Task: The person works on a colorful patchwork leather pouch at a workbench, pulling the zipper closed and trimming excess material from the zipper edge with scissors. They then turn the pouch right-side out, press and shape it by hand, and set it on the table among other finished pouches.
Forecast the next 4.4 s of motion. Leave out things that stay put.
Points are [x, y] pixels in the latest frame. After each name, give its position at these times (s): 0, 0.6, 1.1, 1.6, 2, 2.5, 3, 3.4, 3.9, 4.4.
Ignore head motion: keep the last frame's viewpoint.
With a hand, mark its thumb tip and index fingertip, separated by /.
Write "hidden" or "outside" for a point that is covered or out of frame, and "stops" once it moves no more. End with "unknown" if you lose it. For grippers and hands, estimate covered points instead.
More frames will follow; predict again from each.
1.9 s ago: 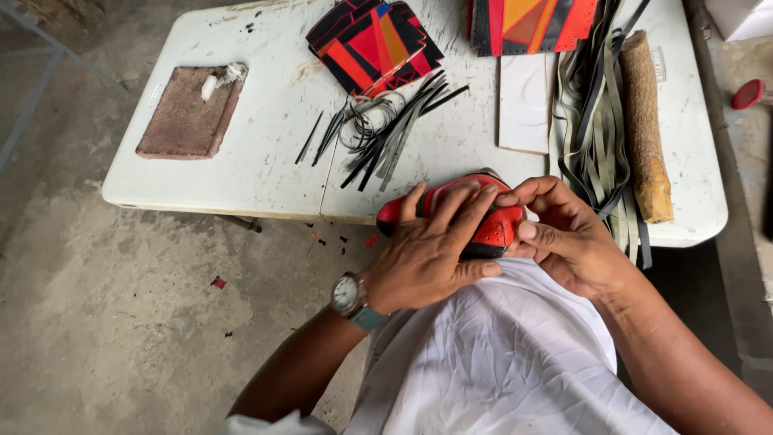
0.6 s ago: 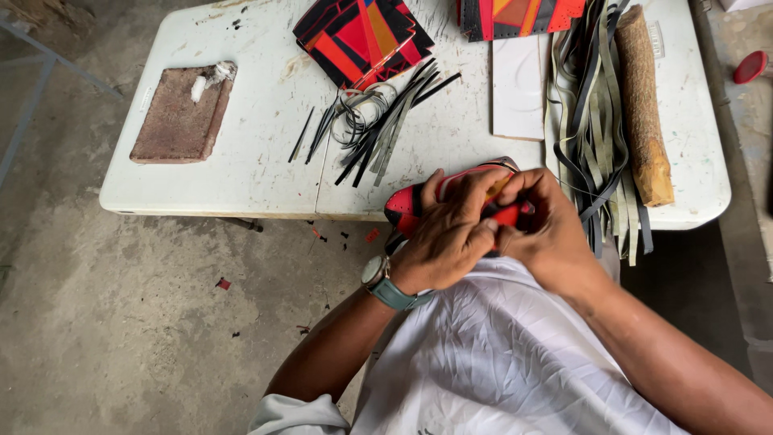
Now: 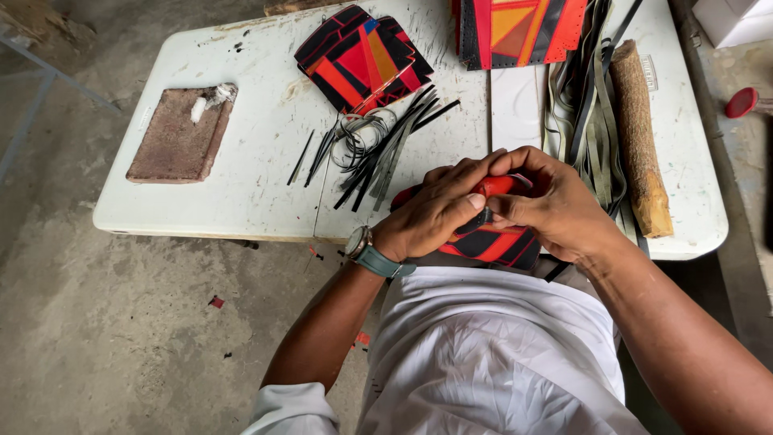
colorful patchwork leather pouch: [483, 224] [469, 203] [451, 212] [467, 208] [506, 138] [460, 164] [507, 221] [501, 220] [472, 176] [465, 182]
left hand: [476, 198]/[497, 151] [436, 162]/[460, 133] [429, 178]/[454, 147] [449, 175]/[455, 123] [383, 172]/[384, 152] [388, 180]/[375, 152] [457, 250]/[463, 231] [450, 257]/[456, 247] [419, 232]/[412, 234] [349, 172]/[354, 170]
right hand: [498, 205]/[498, 175] [450, 207]/[461, 149] [443, 210]/[445, 160] [448, 214]/[451, 147] [571, 120]/[581, 77] [549, 159]/[539, 128] [557, 192]/[563, 151] [547, 188]/[560, 151] [504, 141]/[528, 109] [522, 143]/[522, 122]

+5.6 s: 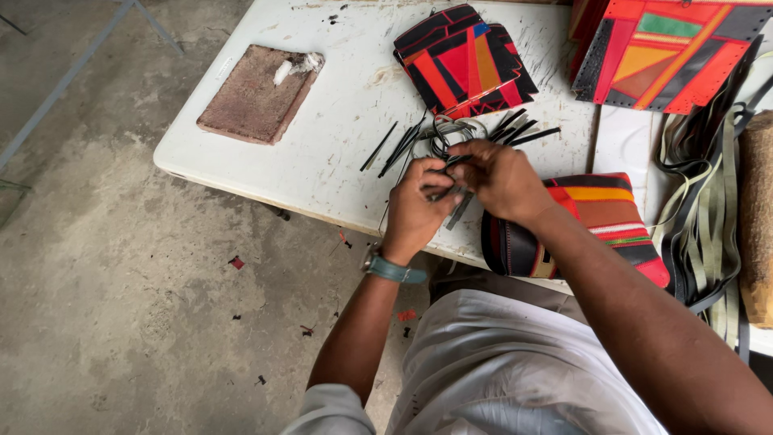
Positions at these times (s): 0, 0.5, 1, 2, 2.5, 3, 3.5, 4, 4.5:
colorful patchwork leather pouch: [577, 230] [577, 230] [577, 230] [577, 230] [577, 230] [577, 230] [544, 215] [599, 223] [623, 236]
bunch of thin black and grey strips: [453, 151] [461, 161] [490, 141] [448, 158] [446, 155] [439, 173] stops
black leather strip with grey underside: hidden [509, 140] [543, 124] [518, 135] [584, 92] outside [647, 267] [703, 212] [752, 298]
left hand: [459, 195]/[441, 165] [431, 172]/[432, 165] [511, 150]/[483, 117] [437, 122]/[437, 119] [501, 153]/[495, 127] [693, 409]/[746, 351] [603, 291]/[609, 267] [678, 273]/[677, 245] [700, 279]/[700, 251]
right hand: [457, 174]/[453, 153] [531, 132]/[528, 122] [570, 112]/[569, 95] [531, 121]/[526, 118] [589, 102]/[589, 102] [752, 239]/[753, 237] [663, 272]/[657, 273] [699, 217]/[698, 216] outside/[756, 310]

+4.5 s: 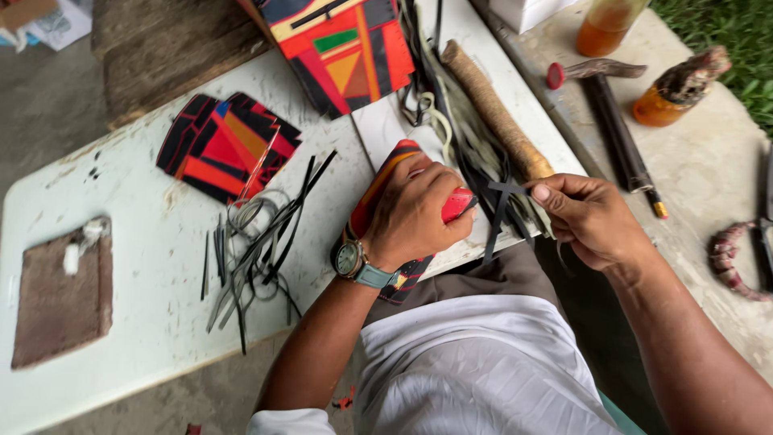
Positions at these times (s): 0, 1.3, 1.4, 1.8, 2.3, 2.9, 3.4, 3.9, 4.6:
colorful patchwork leather pouch: [405, 215] [391, 229] [392, 228] [398, 224] [393, 230] [380, 244] [362, 258] [358, 268] [374, 260]
black leather strip with grey underside: [522, 190] [492, 202] [482, 215] [477, 209] [473, 214] [464, 245] [435, 260] [397, 286] [415, 291]
left hand: [470, 211]/[454, 192] [461, 239]/[458, 189] [459, 242]/[460, 190] [459, 239]/[466, 189] [449, 235]/[425, 236] [427, 267]/[438, 221] [401, 287]/[411, 244] [385, 306]/[381, 261] [399, 317]/[384, 275]
right hand: [538, 188]/[530, 195] [517, 201]/[514, 200] [501, 208]/[498, 207] [495, 210]/[493, 204] [490, 213]/[492, 208] [498, 243]/[493, 229] [468, 248]/[471, 247] [417, 266]/[421, 261] [435, 285]/[438, 274]

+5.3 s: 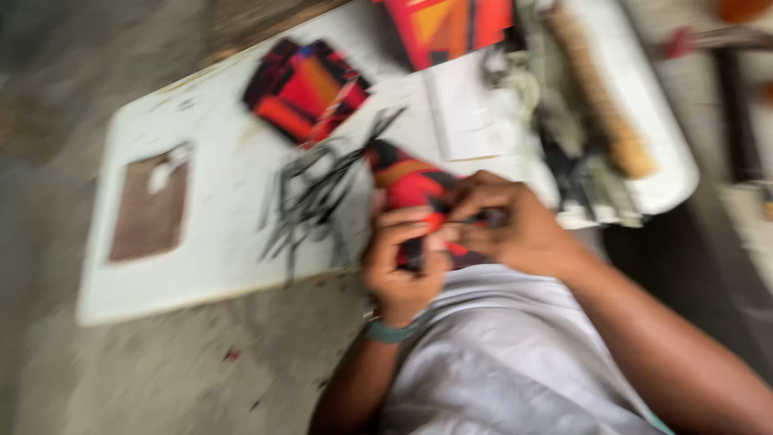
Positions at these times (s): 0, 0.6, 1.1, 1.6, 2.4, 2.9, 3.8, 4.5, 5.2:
colorful patchwork leather pouch: [423, 208] [437, 204] [421, 187] [442, 185] [419, 210] [401, 180] [395, 233] [419, 245] [416, 242]
scissors with wrapped handles: hidden outside outside [601, 183] [599, 178] [574, 140] [504, 132] stops
black leather strip with grey underside: [465, 221] [450, 196] [417, 174] [454, 149] [431, 182] [417, 168] [434, 174] [436, 139] [436, 139]
left hand: [433, 235]/[423, 229] [393, 200]/[380, 174] [401, 154]/[404, 106] [446, 184]/[488, 115] [419, 212]/[485, 165] [406, 168]/[454, 124] [414, 215]/[379, 117] [434, 229]/[390, 159] [427, 238]/[432, 194]
right hand: [443, 240]/[442, 218] outside outside [640, 210]/[581, 211] [606, 212]/[584, 200] [578, 178]/[557, 165] [459, 150]/[450, 132] [436, 223]/[415, 175] [476, 211]/[462, 152]

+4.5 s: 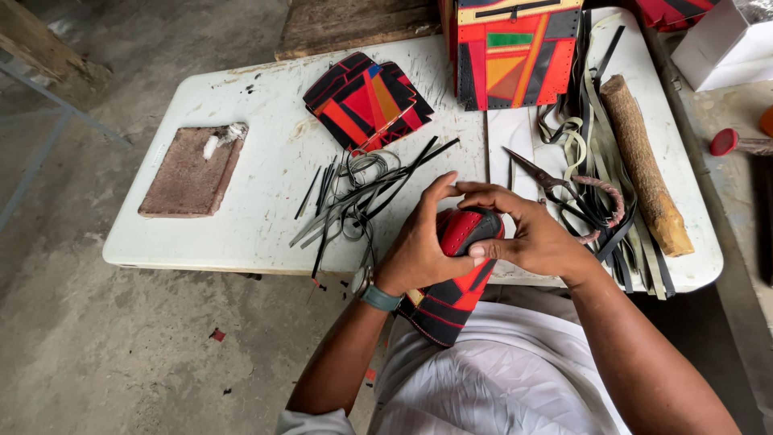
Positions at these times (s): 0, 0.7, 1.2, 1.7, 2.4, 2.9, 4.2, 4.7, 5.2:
colorful patchwork leather pouch: [453, 272] [456, 267] [456, 277] [438, 291] [455, 244] [449, 297] [434, 312] [440, 300] [443, 295]
left hand: [470, 260]/[443, 187] [465, 267]/[478, 228] [485, 270]/[496, 230] [456, 294]/[468, 255] [430, 271]/[444, 242] [456, 305]/[468, 276] [466, 290]/[479, 263] [486, 260]/[499, 234] [494, 270]/[506, 249]
right hand: [474, 256]/[465, 207] [524, 252]/[522, 195] [583, 163]/[501, 161] [533, 162]/[492, 166] [528, 202]/[511, 198] [594, 179]/[507, 200] [539, 252]/[483, 242] [555, 231]/[491, 218] [529, 219]/[479, 196]

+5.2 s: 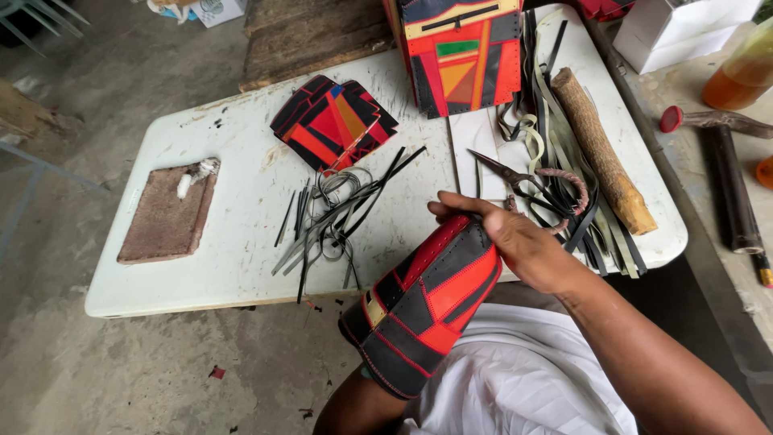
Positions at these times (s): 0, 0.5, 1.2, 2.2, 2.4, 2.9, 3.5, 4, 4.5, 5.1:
colorful patchwork leather pouch: [423, 302] [433, 304] [416, 313] [403, 268] [396, 256] [387, 245] [430, 242] [416, 240] [431, 223] [445, 216]
black leather strip with grey underside: [478, 181] [478, 181] [478, 181] [478, 181] [478, 181] [478, 181] [486, 214] [451, 212] [514, 202] [461, 198]
left hand: [471, 270]/[480, 247] [474, 277]/[484, 254] [476, 276]/[486, 254] [413, 273]/[429, 249] [402, 249]/[416, 226] [383, 230]/[394, 208] [417, 213]/[432, 193] [313, 242]/[307, 227] [468, 246]/[459, 201] [504, 226]/[491, 165]
right hand: [489, 217]/[443, 200] [486, 238]/[469, 187] [518, 253]/[464, 230] [481, 255]/[466, 219] [476, 255]/[473, 216] [554, 204]/[543, 198] [523, 213]/[518, 211] [476, 219]/[474, 213] [548, 204]/[546, 193] [522, 194]/[520, 187]

